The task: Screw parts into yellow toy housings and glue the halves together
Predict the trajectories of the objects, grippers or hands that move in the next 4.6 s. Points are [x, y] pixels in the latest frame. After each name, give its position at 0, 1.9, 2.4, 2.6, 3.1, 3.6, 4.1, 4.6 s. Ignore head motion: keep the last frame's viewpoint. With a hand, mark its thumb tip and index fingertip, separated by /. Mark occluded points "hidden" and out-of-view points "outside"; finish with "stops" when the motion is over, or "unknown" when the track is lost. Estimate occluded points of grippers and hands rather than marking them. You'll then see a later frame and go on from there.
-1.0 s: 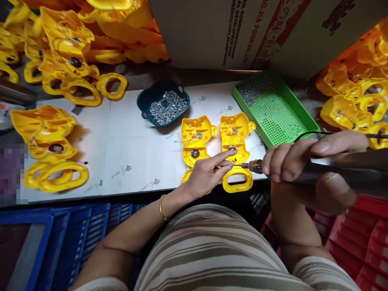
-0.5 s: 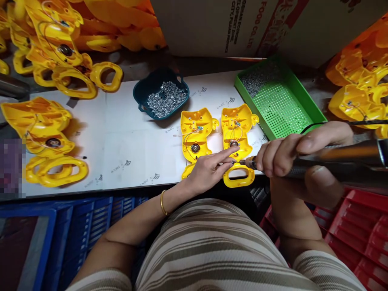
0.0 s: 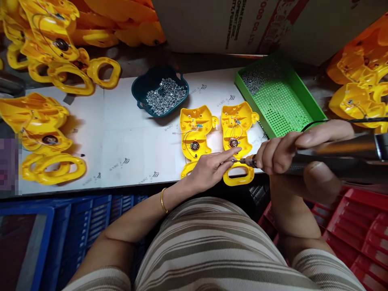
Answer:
grey electric screwdriver: [330, 158] [309, 132] [313, 142] [303, 150] [285, 164] [279, 169] [281, 158] [269, 157]
yellow toy housing half with loop handle: [236, 137] [233, 138] [234, 137] [221, 141] stops
left hand: [232, 163]/[241, 149] [233, 179]/[247, 170] [241, 190]/[248, 174] [223, 160]/[221, 153] [175, 102]/[176, 101] [162, 98]/[166, 94] [166, 104]/[169, 99] [211, 161]/[213, 154]
right hand: [299, 167]/[293, 147] [240, 150]/[241, 141] [306, 175]/[269, 134] unknown

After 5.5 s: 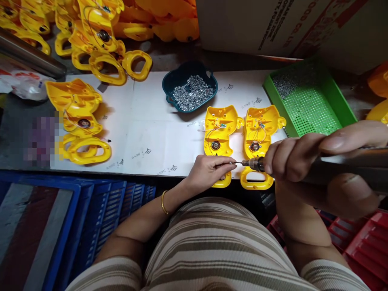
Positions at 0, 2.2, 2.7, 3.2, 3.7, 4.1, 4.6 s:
grey electric screwdriver: [343, 168] [307, 137] [315, 142] [320, 159] [342, 165] [336, 167] [324, 167]
left hand: [234, 166]/[236, 164] [226, 172]/[219, 148] [193, 102]/[193, 96] [194, 93]/[196, 91] [181, 79]/[185, 78] [227, 159]/[230, 157] [232, 164]/[230, 164]
right hand: [352, 181]/[341, 154] [233, 156]/[234, 145] [304, 156]/[298, 132] [310, 176]/[302, 151] [307, 175]/[307, 152] [321, 181]/[321, 151] [292, 187]/[294, 158]

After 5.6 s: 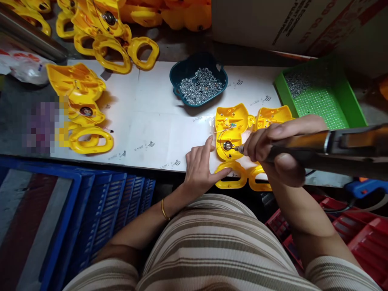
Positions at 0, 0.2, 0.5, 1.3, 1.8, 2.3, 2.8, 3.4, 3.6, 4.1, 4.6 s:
grey electric screwdriver: [324, 149] [313, 141] [304, 140] [363, 147] hidden outside stops
blue hot glue gun: [367, 188] [367, 188] [367, 188] [367, 188] [367, 188] [367, 188] [374, 177] outside [343, 215] [302, 189] [298, 187]
yellow toy housing half with loop handle: [230, 141] [228, 142] [226, 141] [229, 141] [230, 137] [228, 127] [219, 119] stops
yellow toy housing half with loop handle: [267, 137] [267, 137] [267, 137] [267, 137] [276, 145] [264, 148] [231, 154] [236, 160] [233, 158] [226, 159] [225, 159]
left hand: [231, 169]/[211, 136] [232, 168]/[213, 138] [231, 167]/[215, 138] [227, 167]/[218, 138] [248, 197]/[267, 179] [222, 177]/[230, 170] [178, 146]/[200, 158] [260, 182]/[271, 138] [258, 180]/[266, 140] [252, 178]/[260, 143] [252, 179]/[261, 143]
right hand: [273, 161]/[268, 140] [255, 154]/[246, 138] [244, 153]/[243, 136] [244, 173]/[239, 148] outside [338, 173]/[360, 155] [358, 174]/[378, 185] [374, 229]/[384, 210] [304, 212]/[305, 203] [288, 204]/[276, 195] [288, 201]/[276, 196]

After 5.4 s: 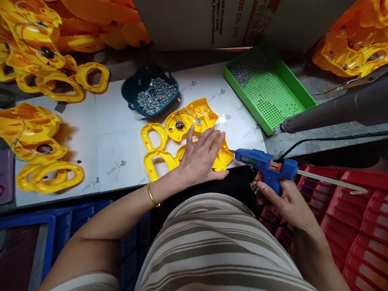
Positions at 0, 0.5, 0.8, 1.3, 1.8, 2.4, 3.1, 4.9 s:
blue hot glue gun: [267, 166] [267, 166] [267, 166] [265, 164] [260, 126] [244, 121] [244, 121] [376, 174]
yellow toy housing half with loop handle: [180, 124] [180, 124] [180, 124] [180, 124] [174, 124] [176, 126] [175, 126] [168, 122]
left hand: [226, 170]/[225, 136] [226, 170]/[225, 135] [226, 170]/[224, 135] [226, 170]/[223, 134] [220, 144]/[213, 115] [218, 126]/[205, 96] [218, 128]/[207, 97] [215, 123]/[207, 90]
right hand: [256, 183]/[254, 183] [256, 184]/[255, 184] [257, 184]/[255, 184] [261, 181]/[257, 185] [246, 144]/[242, 146] [237, 136]/[235, 141] [238, 136]/[241, 147] [354, 179]/[333, 170]

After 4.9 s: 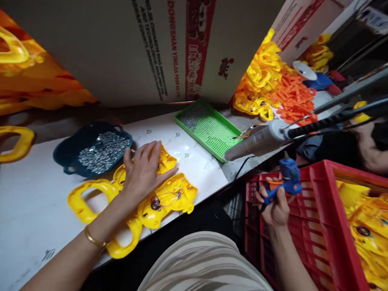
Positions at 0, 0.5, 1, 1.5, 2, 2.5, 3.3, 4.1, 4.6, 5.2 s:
blue hot glue gun: [285, 179] [261, 154] [257, 155] stops
yellow toy housing half with loop handle: [124, 176] [128, 176] [134, 172] stops
yellow toy housing half with loop handle: [156, 205] [156, 205] [155, 211] [155, 211] [159, 212] [165, 210] [166, 213] [168, 210] [168, 209] [165, 224]
left hand: [176, 166]/[164, 140] [165, 182]/[156, 158] [146, 211]/[144, 198] [148, 216]/[146, 206] [164, 210]/[167, 205] [163, 202]/[164, 197] [189, 199]/[191, 196] [191, 193]/[191, 195] [196, 191]/[194, 195] [191, 207]/[193, 209]
right hand: [279, 185]/[268, 181] [260, 139]/[258, 151] [218, 192]/[212, 183] [162, 208]/[170, 205] [176, 205]/[178, 201] [182, 218]/[183, 217] [194, 196]/[192, 193] [209, 183]/[203, 176] [204, 195]/[195, 186] [194, 204]/[188, 198]

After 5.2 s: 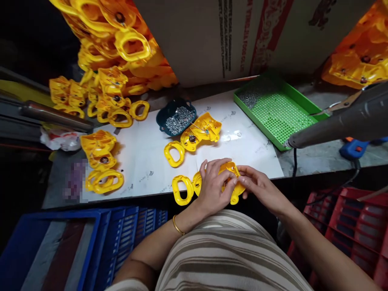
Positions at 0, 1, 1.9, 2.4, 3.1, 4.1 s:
yellow toy housing half with loop handle: [210, 183] [200, 182] [198, 178] stops
left hand: [234, 179]/[235, 182] [226, 172]/[225, 160] [184, 130]/[186, 131] [204, 120]/[207, 119] [210, 124]/[210, 127] [209, 127]/[211, 129]
right hand: [237, 176]/[232, 171] [223, 170]/[222, 165] [186, 121]/[188, 118] [208, 114]/[211, 116] [217, 122]/[214, 122] [209, 123]/[209, 128]

